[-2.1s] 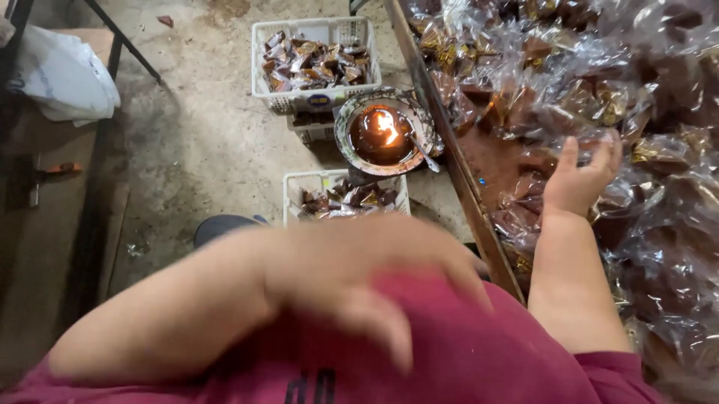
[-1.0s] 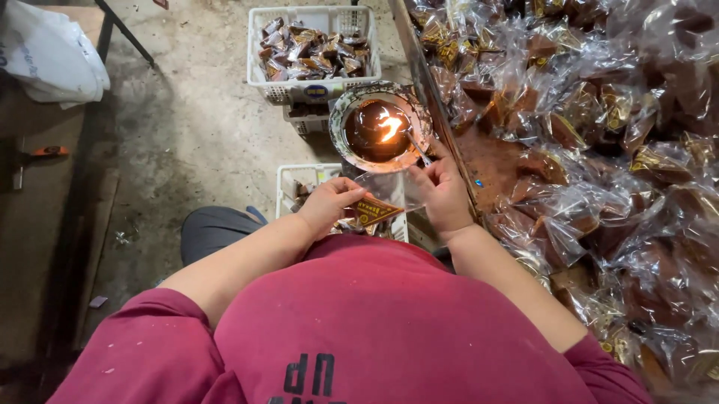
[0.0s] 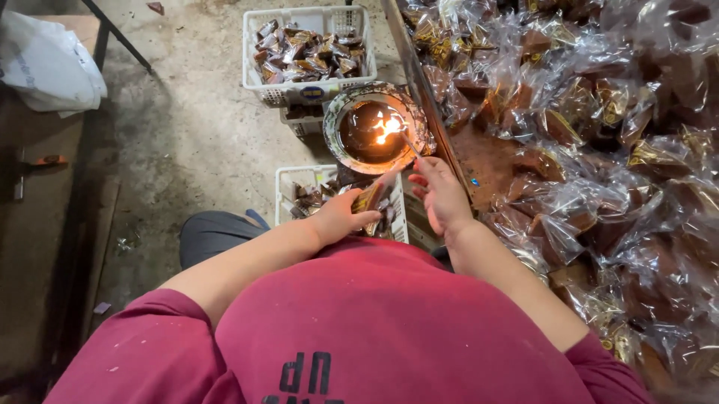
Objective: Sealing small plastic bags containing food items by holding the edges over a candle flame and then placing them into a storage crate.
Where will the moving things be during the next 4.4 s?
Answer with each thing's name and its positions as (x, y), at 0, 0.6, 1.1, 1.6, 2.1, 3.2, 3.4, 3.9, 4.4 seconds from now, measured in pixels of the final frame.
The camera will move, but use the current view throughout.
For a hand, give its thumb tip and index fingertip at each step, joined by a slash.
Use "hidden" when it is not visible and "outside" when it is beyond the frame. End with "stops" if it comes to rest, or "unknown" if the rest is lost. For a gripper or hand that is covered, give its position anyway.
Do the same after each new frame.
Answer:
clear bag with brown sweet: (372, 195) (370, 168) (378, 195) (356, 209) hidden hidden hidden hidden hidden
clear bag with brown sweet: (561, 128) (561, 128) (561, 128) (561, 128) (482, 153) (373, 204) (372, 206) (381, 186) (386, 184)
left hand: (382, 218)/(369, 196) (374, 168)/(376, 185) (376, 202)/(375, 190) (363, 204)/(354, 193) (357, 193)/(356, 189) (359, 192)/(354, 185) (383, 230)/(377, 199) (390, 202)/(391, 200) (393, 188)/(395, 194)
right hand: (421, 160)/(419, 168) (428, 158)/(425, 151) (398, 177)/(398, 180) (453, 147)/(457, 137) (476, 152)/(485, 139) (390, 187)/(392, 194) (398, 181)/(398, 185) (427, 159)/(423, 158) (409, 169)/(403, 166)

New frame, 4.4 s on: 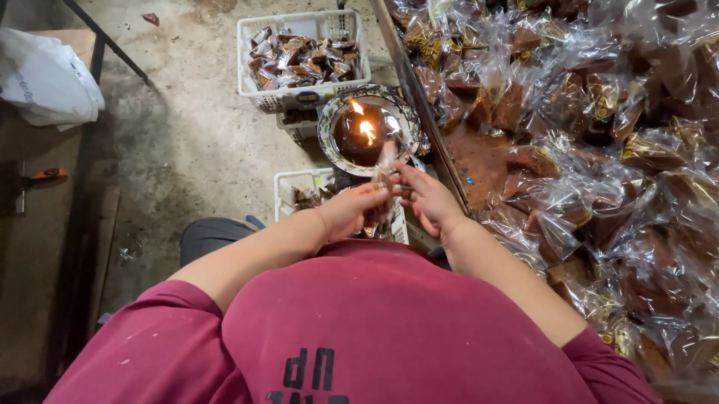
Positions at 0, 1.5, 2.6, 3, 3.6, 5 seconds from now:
clear bag with brown sweet: (535, 162) (441, 157) (367, 202) (370, 209) (371, 207) (376, 202)
left hand: (389, 187)/(392, 193) (346, 176)/(370, 192) (360, 197)/(357, 182) (364, 199)/(362, 199) (377, 215)/(378, 197) (385, 219)/(382, 201)
right hand: (404, 167)/(399, 165) (438, 145)/(458, 132) (381, 191)/(375, 175) (379, 195)/(398, 153) (385, 185)/(389, 194) (393, 174)/(386, 176)

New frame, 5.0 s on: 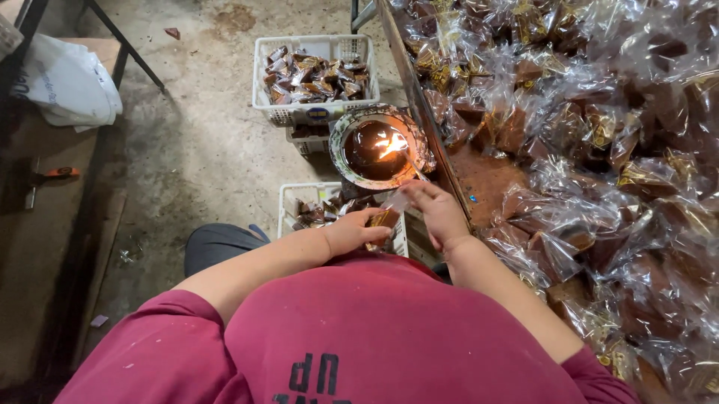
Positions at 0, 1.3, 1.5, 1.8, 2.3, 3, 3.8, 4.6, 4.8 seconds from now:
clear bag with brown sweet: (385, 217) (386, 207) (378, 212) (369, 231) hidden hidden hidden hidden hidden
clear bag with brown sweet: (524, 206) (524, 206) (524, 206) (524, 206) (524, 206) (507, 195) (361, 224) (368, 210) (365, 221)
left hand: (393, 233)/(390, 216) (391, 224)/(391, 202) (387, 223)/(382, 192) (381, 211)/(380, 211) (352, 217)/(343, 214) (356, 223)/(352, 221) (357, 198)/(376, 217) (368, 210)/(365, 198) (370, 210)/(371, 206)
right hand: (405, 189)/(398, 190) (396, 188)/(397, 197) (384, 211)/(395, 229) (397, 196)/(402, 210) (432, 182)/(433, 176) (482, 202)/(496, 180) (371, 233)/(376, 209) (389, 206)/(395, 207) (379, 220)/(378, 204)

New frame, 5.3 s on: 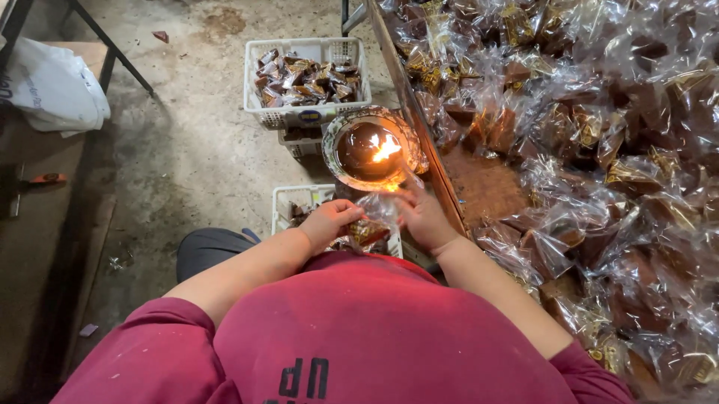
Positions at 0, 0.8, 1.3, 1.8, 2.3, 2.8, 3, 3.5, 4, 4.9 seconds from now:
clear bag with brown sweet: (368, 224) (375, 219) (372, 221) (364, 193) (370, 205) hidden hidden hidden hidden hidden
clear bag with brown sweet: hidden hidden hidden hidden hidden hidden (554, 196) (464, 162) (352, 207) (363, 223)
left hand: (363, 213)/(361, 217) (370, 214)/(367, 198) (386, 240)/(381, 220) (369, 186)/(373, 203) (374, 210)/(373, 194) (350, 208)/(340, 212) (352, 213)/(342, 214) (356, 205)/(352, 199) (360, 217)/(359, 190) (363, 216)/(368, 211)
right hand: (395, 202)/(397, 168) (387, 205)/(393, 219) (376, 209)/(378, 201) (416, 176)/(410, 177) (399, 192)/(396, 203) (459, 164)/(483, 156) (525, 161)/(560, 176) (465, 173)/(471, 165) (382, 210)/(394, 200) (373, 216)/(374, 214)

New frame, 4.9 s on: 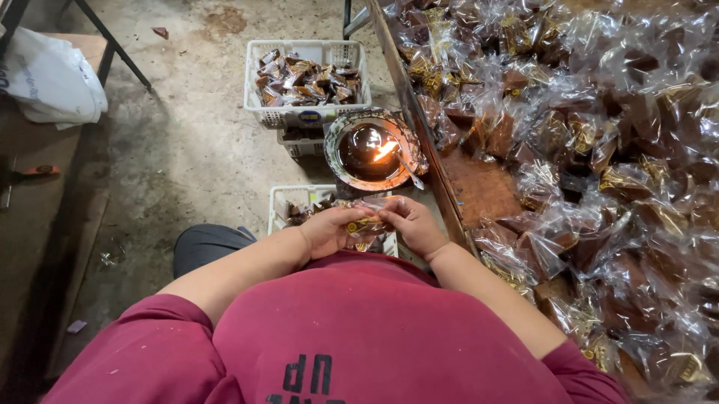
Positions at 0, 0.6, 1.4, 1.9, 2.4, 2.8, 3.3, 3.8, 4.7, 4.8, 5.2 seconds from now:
clear bag with brown sweet: (366, 221) (369, 226) (374, 218) (371, 194) (383, 212) (375, 225) hidden hidden hidden hidden hidden
clear bag with brown sweet: (537, 185) (537, 185) (537, 185) (537, 185) (537, 185) (537, 185) (537, 185) (543, 176) (363, 214) (364, 219) (378, 231)
left hand: (366, 214)/(371, 209) (364, 214)/(358, 214) (385, 236)/(380, 219) (375, 193)/(378, 201) (381, 212)/(384, 211) (375, 213)/(372, 204) (355, 213)/(346, 211) (356, 216)/(351, 214) (366, 212)/(363, 200) (369, 213)/(365, 201) (373, 222)/(371, 219)
right hand: (375, 214)/(377, 212) (381, 216)/(403, 171) (420, 178)/(413, 186) (438, 171)/(428, 167) (396, 188)/(392, 187) (382, 208)/(389, 221) (504, 187)/(542, 176) (504, 182)/(529, 176) (405, 196)/(402, 198) (387, 213)/(386, 210) (398, 203)/(401, 180)

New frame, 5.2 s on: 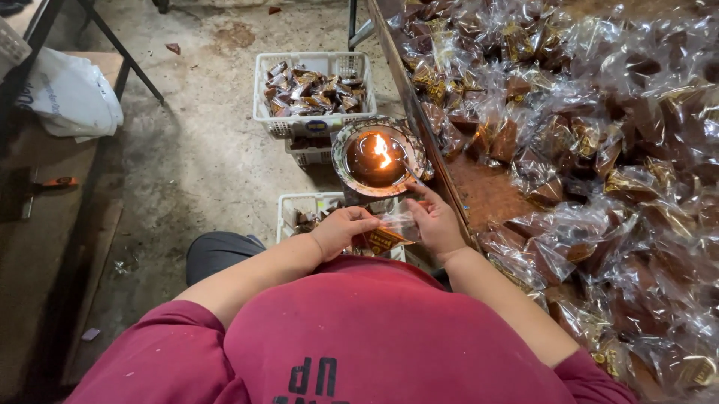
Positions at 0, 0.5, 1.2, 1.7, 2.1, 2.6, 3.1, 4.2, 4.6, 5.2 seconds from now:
clear bag with brown sweet: (384, 232) (383, 231) (382, 236) (399, 204) (386, 189) (369, 236) hidden hidden hidden hidden
left hand: (379, 225)/(378, 222) (374, 232)/(381, 204) (395, 236)/(395, 211) (354, 203)/(363, 205) (351, 219)/(356, 224) (371, 236)/(374, 223) (355, 230)/(348, 225) (355, 241)/(351, 235) stops
right hand: (403, 206)/(405, 183) (393, 217)/(397, 228) (383, 227)/(382, 231) (400, 197)/(402, 201) (391, 176)/(393, 181) (390, 218)/(392, 233) (465, 201)/(463, 196) (462, 203)/(461, 198) stops

